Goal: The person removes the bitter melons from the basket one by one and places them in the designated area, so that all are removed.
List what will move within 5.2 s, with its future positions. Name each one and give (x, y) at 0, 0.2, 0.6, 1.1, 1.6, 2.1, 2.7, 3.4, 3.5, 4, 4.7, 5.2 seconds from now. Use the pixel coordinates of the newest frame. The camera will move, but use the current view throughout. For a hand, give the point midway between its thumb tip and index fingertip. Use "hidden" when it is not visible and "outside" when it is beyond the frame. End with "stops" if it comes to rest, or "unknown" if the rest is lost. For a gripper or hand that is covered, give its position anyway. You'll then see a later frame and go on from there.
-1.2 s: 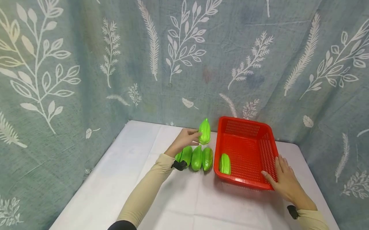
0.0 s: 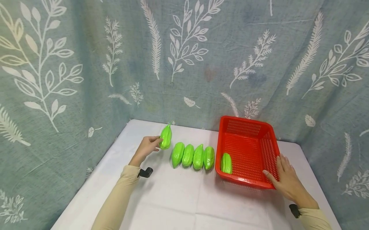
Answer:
green bitter melon: (166, 137) (166, 140) (166, 147) (167, 150) stops
left hand: (155, 137) (155, 141) (155, 146) (155, 149) (156, 150) (157, 150) (157, 150) (153, 144) (154, 142) (166, 134) (201, 129) (222, 137)

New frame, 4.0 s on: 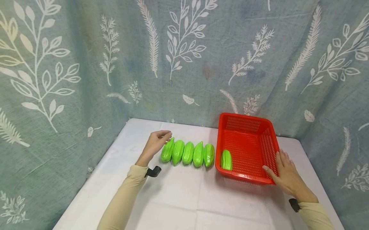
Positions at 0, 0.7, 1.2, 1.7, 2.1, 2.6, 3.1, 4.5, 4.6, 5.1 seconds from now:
green bitter melon: (227, 160) (227, 160) (227, 160) (227, 160) (227, 160) (227, 160) (231, 163) (239, 154) (240, 154) (237, 149)
left hand: (165, 133) (200, 127) (221, 134) (228, 142) (227, 147) (227, 153) (228, 157) (233, 149) (234, 148) (230, 142)

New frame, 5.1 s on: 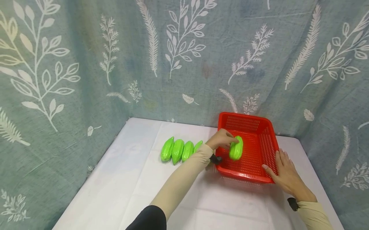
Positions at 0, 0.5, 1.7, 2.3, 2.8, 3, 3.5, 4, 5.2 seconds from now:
green bitter melon: (236, 148) (232, 143) (213, 139) (199, 138) (186, 136) (182, 136) (173, 135) (168, 136) (159, 141)
left hand: (230, 141) (224, 137) (205, 132) (191, 132) (178, 130) (174, 129) (166, 128) (160, 129) (151, 134)

